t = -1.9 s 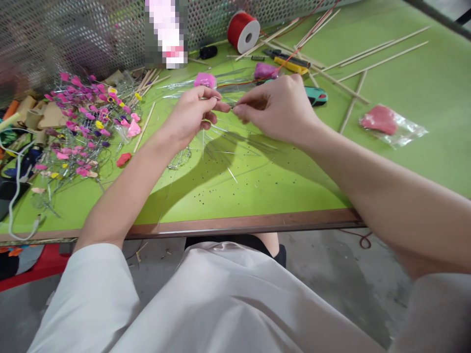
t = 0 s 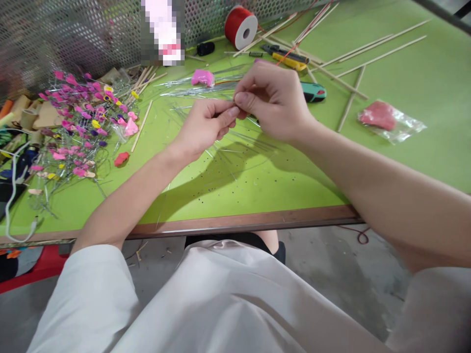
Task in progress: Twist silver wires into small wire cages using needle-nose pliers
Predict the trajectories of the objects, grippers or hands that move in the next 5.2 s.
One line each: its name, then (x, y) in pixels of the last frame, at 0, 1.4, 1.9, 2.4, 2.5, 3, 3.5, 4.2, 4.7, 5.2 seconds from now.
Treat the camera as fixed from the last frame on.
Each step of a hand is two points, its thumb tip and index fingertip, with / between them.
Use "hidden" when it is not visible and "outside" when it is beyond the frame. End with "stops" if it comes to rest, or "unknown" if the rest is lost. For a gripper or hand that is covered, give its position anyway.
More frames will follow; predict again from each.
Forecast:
left hand: (238, 108)/(242, 120) (236, 108)/(236, 119) (236, 106)/(236, 125) (232, 99)/(234, 119) (233, 101)/(236, 119) (230, 100)/(233, 118) (234, 106)/(233, 122) (228, 102)/(231, 116) (228, 101)/(229, 114) (235, 103)/(228, 117)
right hand: (223, 104)/(239, 105) (240, 107)/(244, 106) (241, 108)/(242, 106) (239, 104)/(242, 100) (236, 104)/(241, 103) (228, 103)/(238, 105) (230, 109)/(235, 109) (225, 103)/(237, 106) (222, 101)/(239, 104) (225, 109)/(245, 105)

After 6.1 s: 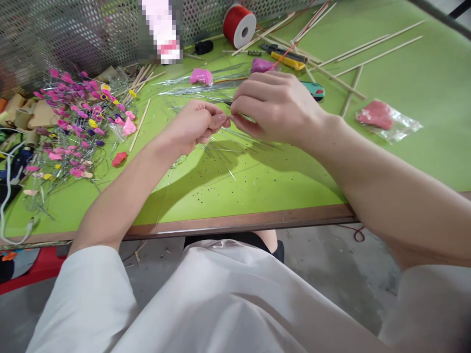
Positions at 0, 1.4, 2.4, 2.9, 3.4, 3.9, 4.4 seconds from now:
yellow and black needle-nose pliers: hidden (264, 116) (266, 108) (262, 85) (263, 104) (257, 116) (255, 121)
short silver wire: (229, 118) (217, 95) (184, 81) (180, 97) (192, 68) (201, 75) (210, 80)
left hand: (225, 117)/(226, 127) (217, 99)/(220, 103) (186, 93)/(193, 85) (177, 76)/(178, 69) (198, 70)/(199, 66) (206, 77)/(212, 76) (208, 92)/(215, 88)
right hand: (223, 120)/(238, 124) (259, 124)/(273, 120) (258, 115)/(271, 121) (267, 112)/(266, 104) (272, 129)/(270, 119) (267, 135)/(265, 124) (266, 133)/(267, 129)

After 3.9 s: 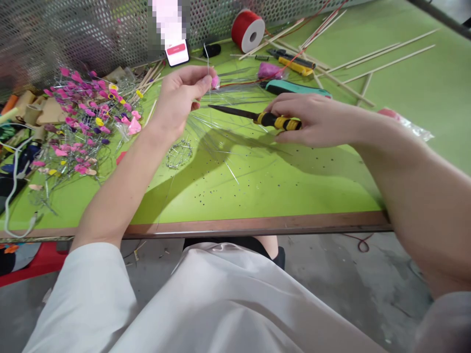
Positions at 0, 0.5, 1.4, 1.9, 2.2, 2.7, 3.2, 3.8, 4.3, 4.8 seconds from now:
yellow and black needle-nose pliers: (263, 120) (260, 125) (262, 126) (271, 110) (292, 85) (269, 122) (266, 126) (266, 126) (268, 120) (265, 117)
short silver wire: (209, 76) (217, 82) (215, 84) (226, 68) (209, 75) (226, 78) (220, 88) (220, 91) (208, 75) (149, 123)
left hand: (213, 79)/(219, 79) (215, 94)/(222, 90) (216, 92)/(222, 89) (220, 77)/(225, 81) (210, 78)/(215, 75) (228, 96)/(229, 98) (224, 112)/(223, 107) (224, 113)/(222, 105) (218, 86)/(218, 88) (151, 134)/(152, 147)
right hand: (272, 139)/(270, 128) (272, 137)/(273, 133) (264, 138)/(274, 131) (272, 124)/(289, 117) (289, 106)/(313, 97) (270, 132)/(282, 127) (268, 135)/(281, 131) (268, 136)/(279, 132) (269, 132)/(282, 126) (270, 129)/(285, 123)

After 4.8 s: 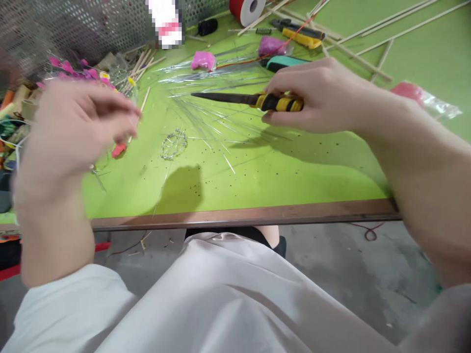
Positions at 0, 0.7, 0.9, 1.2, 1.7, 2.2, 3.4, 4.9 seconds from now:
yellow and black needle-nose pliers: (261, 101) (259, 106) (259, 107) (257, 108) (253, 115) (252, 118) (248, 122) (245, 128)
short silver wire: (137, 113) (160, 177) (160, 178) (156, 181) (157, 182) (155, 184) (153, 179) (136, 181)
long silver wire: (163, 182) (163, 182) (163, 182) (163, 182) (163, 182) (163, 182) (163, 182) (145, 191)
left hand: (140, 125)/(143, 139) (162, 186)/(165, 190) (154, 191)/(161, 195) (156, 192)/(159, 200) (154, 192)/(157, 200) (149, 197)/(151, 204) (142, 196)/(151, 194) (141, 221)/(138, 206)
right hand: (266, 114)/(283, 106) (262, 120)/(275, 112) (260, 122)/(273, 113) (261, 122)/(273, 114) (256, 127)/(268, 118) (254, 130)/(267, 120) (250, 136)/(264, 124) (248, 144)/(261, 133)

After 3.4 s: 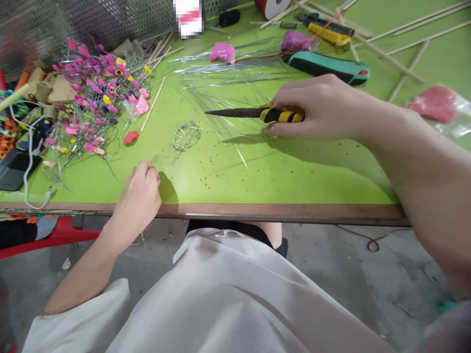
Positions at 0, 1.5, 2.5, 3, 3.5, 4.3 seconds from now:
yellow and black needle-nose pliers: (266, 115) (263, 121) (259, 124) (276, 80) (282, 78) (276, 87)
short silver wire: (166, 165) (151, 164) stops
long silver wire: (170, 170) (155, 178) (134, 209) (143, 164) (212, 36) (228, 37)
left hand: (150, 183)/(159, 182) (147, 208)/(145, 192) (125, 207)/(133, 213) (137, 171)/(144, 168) (188, 119)/(193, 113) (197, 125)/(200, 123)
right hand: (267, 129)/(283, 118) (264, 137)/(278, 127) (261, 141)/(275, 129) (269, 110)/(280, 102) (276, 107)/(281, 93) (273, 111)/(283, 104)

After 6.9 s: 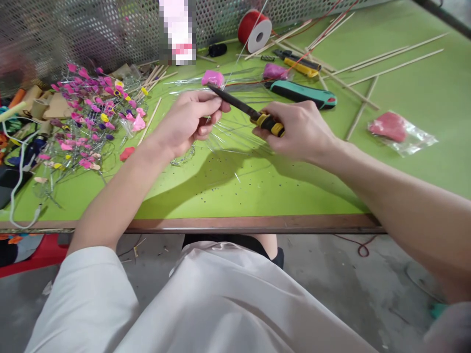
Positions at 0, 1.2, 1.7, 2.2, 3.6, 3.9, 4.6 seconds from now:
yellow and black needle-nose pliers: (259, 118) (244, 117) (240, 118) (268, 107) (267, 103) (263, 88) (251, 107)
long silver wire: (234, 71) (229, 81) (226, 82) (253, 94) (268, 72) (255, 33) (234, 58)
left hand: (224, 102)/(227, 115) (272, 102)/(261, 123) (263, 93)/(252, 128) (298, 108)/(268, 112) (321, 116)/(281, 120) (298, 118)/(275, 104) (286, 117)/(263, 122)
right hand: (256, 135)/(264, 132) (241, 137)/(242, 142) (242, 135)/(245, 145) (257, 134)/(264, 139) (271, 75)/(237, 126) (259, 81)/(264, 130) unknown

